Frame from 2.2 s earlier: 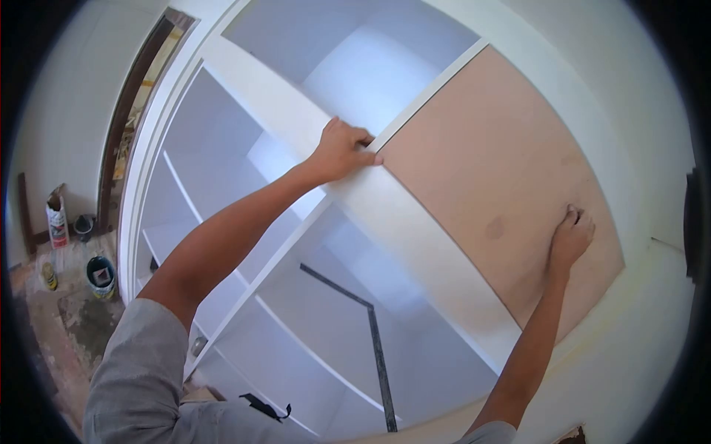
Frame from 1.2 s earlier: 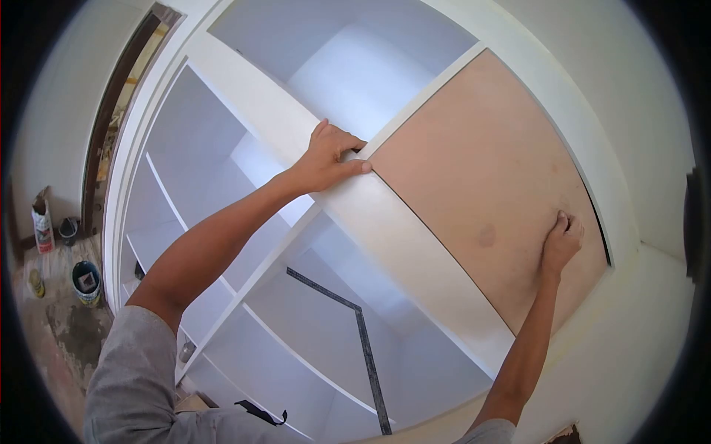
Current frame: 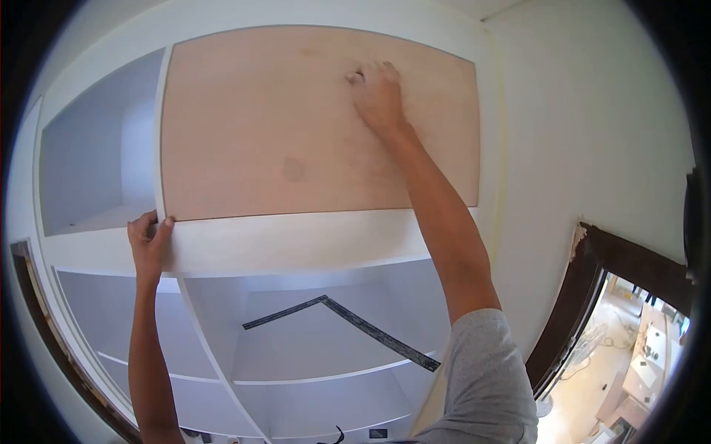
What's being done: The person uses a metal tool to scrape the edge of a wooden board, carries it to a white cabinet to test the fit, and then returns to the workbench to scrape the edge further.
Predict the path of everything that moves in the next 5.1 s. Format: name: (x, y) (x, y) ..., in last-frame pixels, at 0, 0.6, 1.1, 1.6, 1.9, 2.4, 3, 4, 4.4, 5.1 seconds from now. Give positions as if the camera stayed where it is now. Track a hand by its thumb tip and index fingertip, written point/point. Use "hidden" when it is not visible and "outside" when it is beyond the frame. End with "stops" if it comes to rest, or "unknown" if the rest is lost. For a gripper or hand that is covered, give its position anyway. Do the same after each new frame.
wooden board: (317, 124) (348, 130) (346, 125) (300, 115) (290, 115) (280, 116) (253, 131) (261, 124) (286, 116) (263, 124)
left hand: (168, 217)/(162, 215) (171, 213)/(167, 216) (171, 212)/(169, 216) (170, 217)/(162, 214) (168, 219)/(157, 216) (170, 222)/(158, 214) (165, 227)/(142, 212) (168, 222)/(149, 211) (264, 260)/(240, 235) (293, 249)/(252, 221)

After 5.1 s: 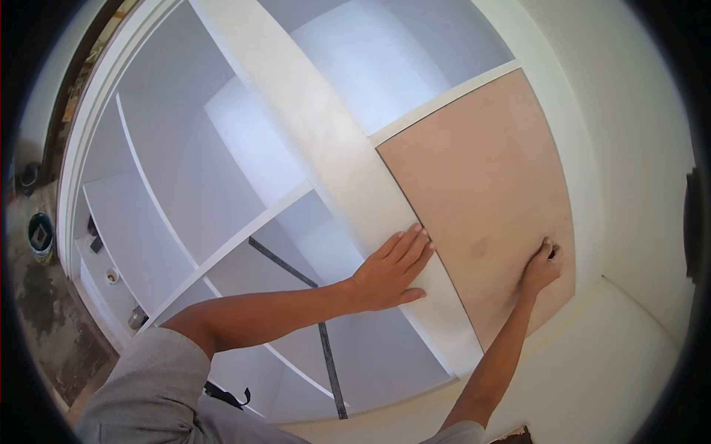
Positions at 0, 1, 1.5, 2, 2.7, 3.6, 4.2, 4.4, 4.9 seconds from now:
wooden board: (494, 200) (496, 199) (494, 194) (493, 194) (504, 204) (346, 248) (196, 288) (184, 305) (188, 361)
left hand: (423, 290)/(429, 244) (423, 292)/(432, 247) (422, 290)/(429, 245) (422, 290)/(428, 245) (448, 288)/(436, 238) (216, 244)/(246, 228) (108, 272)/(124, 263) (96, 285)/(105, 281) (112, 309)/(118, 307)
right hand: (549, 236)/(549, 242) (551, 240)/(550, 245) (549, 236)/(548, 242) (549, 236)/(548, 242) (570, 255)/(568, 257) (433, 380)/(456, 377) (268, 372)/(273, 361) (232, 378)/(235, 370) (218, 400)/(220, 397)

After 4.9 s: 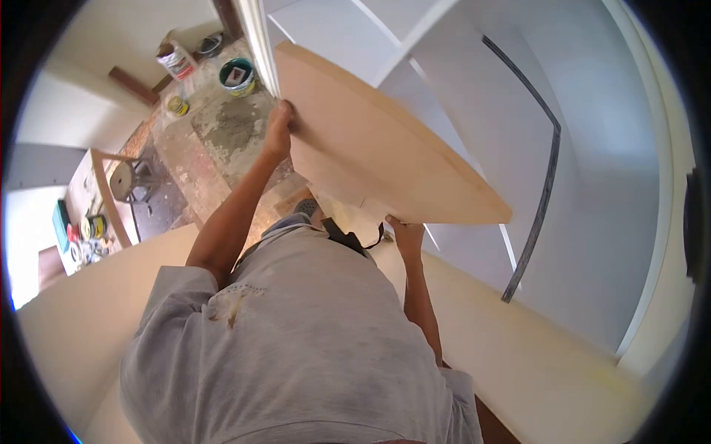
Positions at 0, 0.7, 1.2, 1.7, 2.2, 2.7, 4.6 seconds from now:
wooden board: (372, 161) (384, 184) (367, 188) (369, 180) (364, 176) (382, 175) (139, 131)
left hand: (285, 101)/(298, 101) (335, 111)/(351, 115) (328, 117)/(343, 131) (342, 110)/(352, 121) (336, 122)/(350, 115) (221, 208)/(216, 204) (119, 152)/(124, 150)
right hand: (389, 214)/(395, 212) (382, 215)/(396, 212) (363, 210)/(373, 209) (363, 212)/(371, 214) (395, 222)/(400, 216) (408, 218)/(419, 210) (214, 95)/(216, 97)

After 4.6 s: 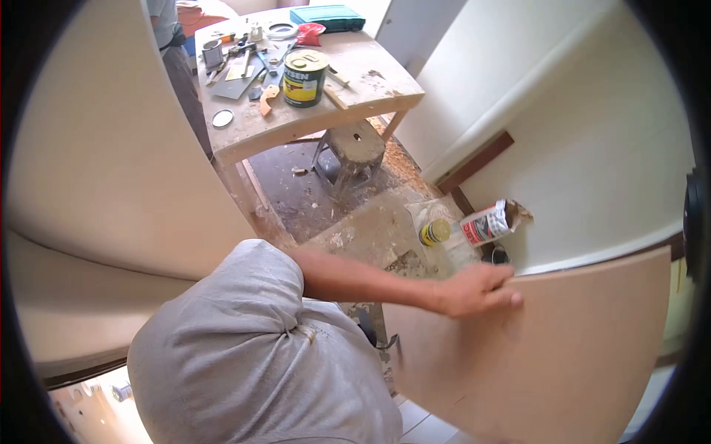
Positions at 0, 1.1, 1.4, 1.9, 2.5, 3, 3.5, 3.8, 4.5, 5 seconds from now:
wooden board: (528, 350) (457, 100) (431, 101) (408, 94) (384, 100) (383, 100) (374, 87) stops
metal hand plane: (338, 78) (338, 78) (338, 78) (338, 78) (338, 78) (330, 70) (323, 61) (321, 57) (384, 74) (401, 75)
left hand: (517, 296)/(498, 286) (470, 52)/(457, 55) (441, 55)/(430, 58) (414, 53)/(404, 58) (389, 55)/(380, 58) (390, 58)/(383, 59) (325, 68)/(312, 71) (326, 64)/(319, 68) (369, 65)/(359, 68) (300, 78)/(300, 86)
right hand: outside (501, 118)/(491, 117) (474, 106)/(464, 107) (451, 90)/(441, 92) (427, 90)/(422, 97) (426, 93)/(422, 102) (419, 86)/(420, 93) (406, 72)/(404, 80) (380, 68)/(377, 73) (399, 69)/(396, 73)

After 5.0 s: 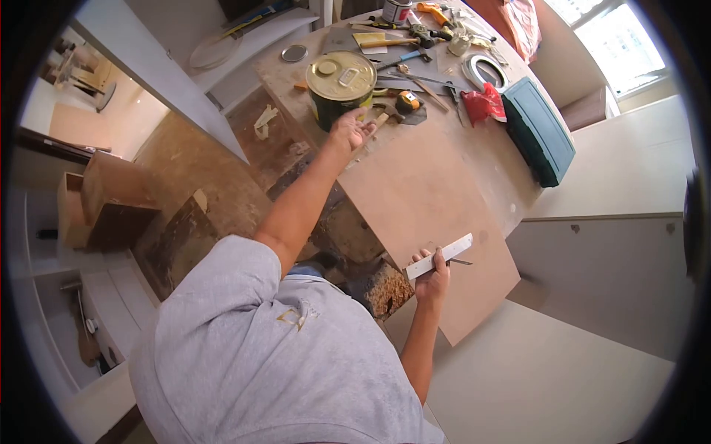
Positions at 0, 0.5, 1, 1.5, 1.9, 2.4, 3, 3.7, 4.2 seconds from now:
wooden board: (428, 216) (428, 216) (428, 216) (428, 216) (428, 216) (433, 229) (416, 209) (424, 217) (428, 217)
metal hand plane: (440, 256) (454, 314) (460, 315) (482, 335) (481, 324) (495, 320) (494, 295) (526, 308) (477, 298)
wooden-handled claw hammer: (371, 130) (368, 132) (478, 148) (486, 152) stops
orange and black tape measure: (408, 102) (408, 102) (408, 102) (435, 102) (455, 102) (465, 108) stops
left hand: (362, 102)/(363, 111) (370, 145)/(360, 137) (476, 150)/(476, 146) (438, 103)/(430, 79) (460, 113)/(454, 95) (404, 169)/(389, 144) (383, 127)/(365, 122) (475, 273)/(489, 250) (473, 271)/(485, 253)
right hand: (440, 248)/(437, 246) (455, 309)/(459, 302) (461, 311)/(468, 304) (485, 330)/(490, 325) (482, 318)/(487, 315) (500, 314)/(494, 312) (496, 286)/(490, 283) (531, 308)/(523, 304) (478, 304)/(470, 298)

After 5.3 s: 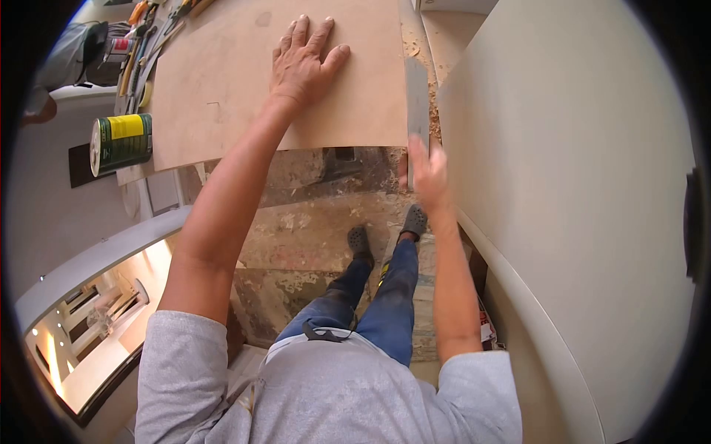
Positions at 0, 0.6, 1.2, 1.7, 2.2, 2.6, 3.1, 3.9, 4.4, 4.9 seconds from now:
metal hand plane: (418, 120) (416, 84) (412, 28) (421, 123) (415, 62) (415, 69) (418, 121) (416, 82) (424, 149) (419, 150)
right hand: (412, 132)/(404, 146) (419, 102)/(410, 118) (415, 31)/(404, 46) (422, 131)/(406, 141) (412, 78)/(407, 91) (423, 82)/(414, 93) (425, 133)/(413, 141) (422, 95)/(411, 103) (425, 163)/(413, 172) (420, 170)/(408, 175)

